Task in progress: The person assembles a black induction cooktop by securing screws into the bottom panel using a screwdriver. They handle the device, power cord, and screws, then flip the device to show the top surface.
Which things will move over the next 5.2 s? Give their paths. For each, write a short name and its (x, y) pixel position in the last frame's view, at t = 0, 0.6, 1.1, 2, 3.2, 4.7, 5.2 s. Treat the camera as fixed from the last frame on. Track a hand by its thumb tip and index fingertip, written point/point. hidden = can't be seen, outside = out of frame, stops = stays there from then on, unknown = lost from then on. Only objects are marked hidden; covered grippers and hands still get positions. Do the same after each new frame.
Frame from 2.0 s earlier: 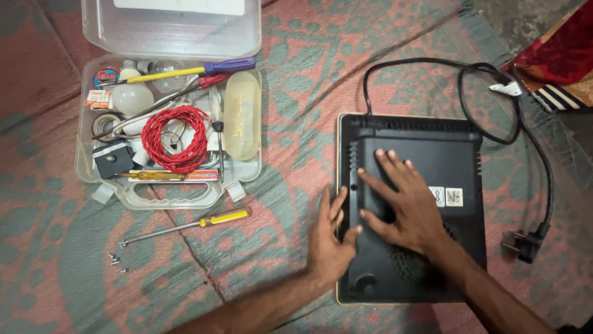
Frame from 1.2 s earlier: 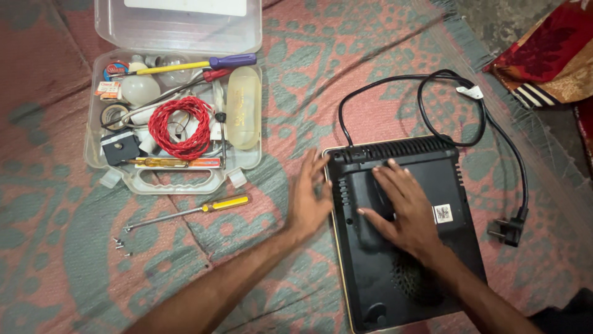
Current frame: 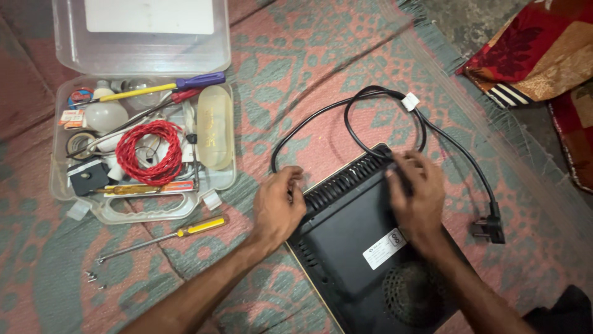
black induction cooktop: (375, 255) (382, 238) (384, 234) (376, 250) (340, 193) (360, 196) (364, 197)
left hand: (296, 189)/(300, 172) (321, 177)/(322, 162) (355, 196)/(335, 163) (331, 252)/(315, 231) (313, 258)/(302, 244) (269, 200)/(270, 191) (275, 196)/(275, 200)
right hand: (390, 176)/(394, 157) (394, 140)/(397, 139) (383, 177)/(393, 151) (417, 217)/(429, 198) (418, 159)/(427, 142) (433, 237)/(442, 239) (424, 234)/(434, 242)

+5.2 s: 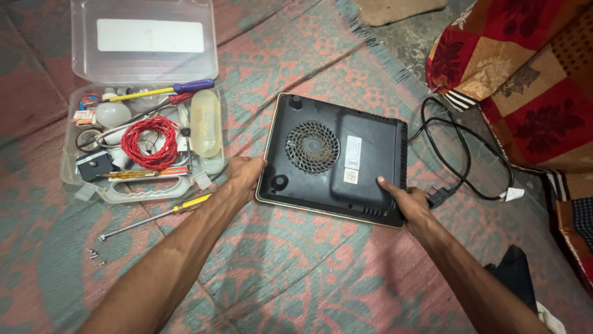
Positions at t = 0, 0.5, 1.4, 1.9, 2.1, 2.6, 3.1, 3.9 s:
black induction cooktop: (334, 159) (334, 159) (337, 167) (332, 172) (326, 175) (321, 171) (321, 162) (323, 137)
left hand: (262, 163)/(262, 169) (268, 158)/(264, 169) (267, 170)/(271, 178) (259, 174)/(266, 180) (245, 169)/(255, 173) (244, 154)/(259, 155) (251, 142)/(271, 143) (247, 141)/(277, 147)
right hand: (383, 181)/(395, 195) (381, 184)/(394, 193) (344, 217)/(332, 182) (339, 220)/(323, 185) (332, 227)/(316, 185) (324, 208)/(308, 162) (325, 197)/(309, 151) (333, 140)/(329, 95)

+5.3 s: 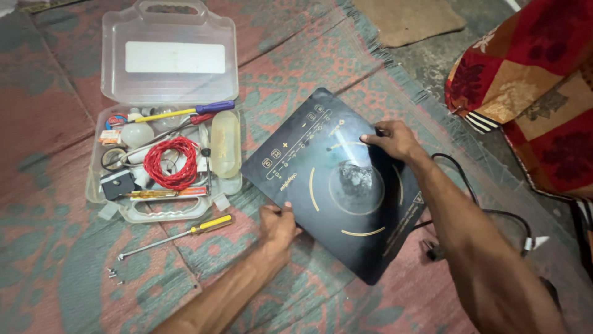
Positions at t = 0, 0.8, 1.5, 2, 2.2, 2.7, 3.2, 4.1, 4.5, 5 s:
black induction cooktop: (338, 184) (341, 183) (351, 182) (338, 212) (323, 210) (321, 212) (326, 222) (325, 196) (333, 201) (333, 201)
left hand: (289, 202)/(282, 208) (262, 165)/(253, 153) (277, 210)/(262, 208) (318, 289)/(314, 274) (325, 301)/(323, 276) (308, 251)/(297, 234) (281, 180)/(267, 154) (272, 202)/(269, 184) (275, 198)/(264, 181) (277, 189)/(273, 175)
right hand: (363, 140)/(371, 131) (392, 225)/(395, 238) (411, 199)/(411, 195) (403, 179)/(403, 164) (382, 161)/(378, 148) (363, 168)/(380, 137) (367, 217)/(409, 195) (367, 179)/(378, 155) (367, 177)/(384, 152) (375, 195)/(394, 178)

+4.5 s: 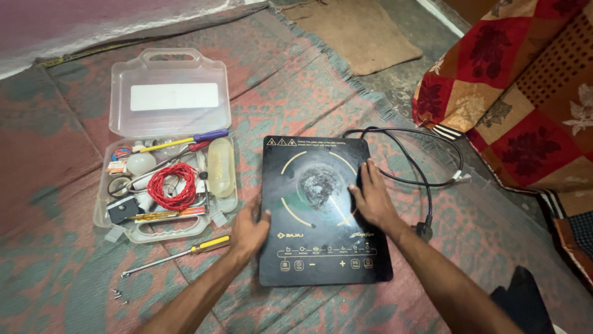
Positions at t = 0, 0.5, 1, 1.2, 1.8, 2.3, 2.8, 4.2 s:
left hand: (268, 210)/(257, 195) (270, 202)/(266, 190) (264, 219)/(260, 212) (264, 219)/(258, 211) (264, 216)/(259, 209) (263, 183)/(259, 178) (263, 174)/(258, 169) (267, 181)/(262, 171)
right hand: (351, 186)/(364, 163) (359, 201)/(375, 185) (367, 217)/(378, 215) (366, 217)/(379, 215) (373, 215)/(381, 213) (367, 182)/(373, 181) (366, 175)/(371, 178) (375, 187)/(373, 183)

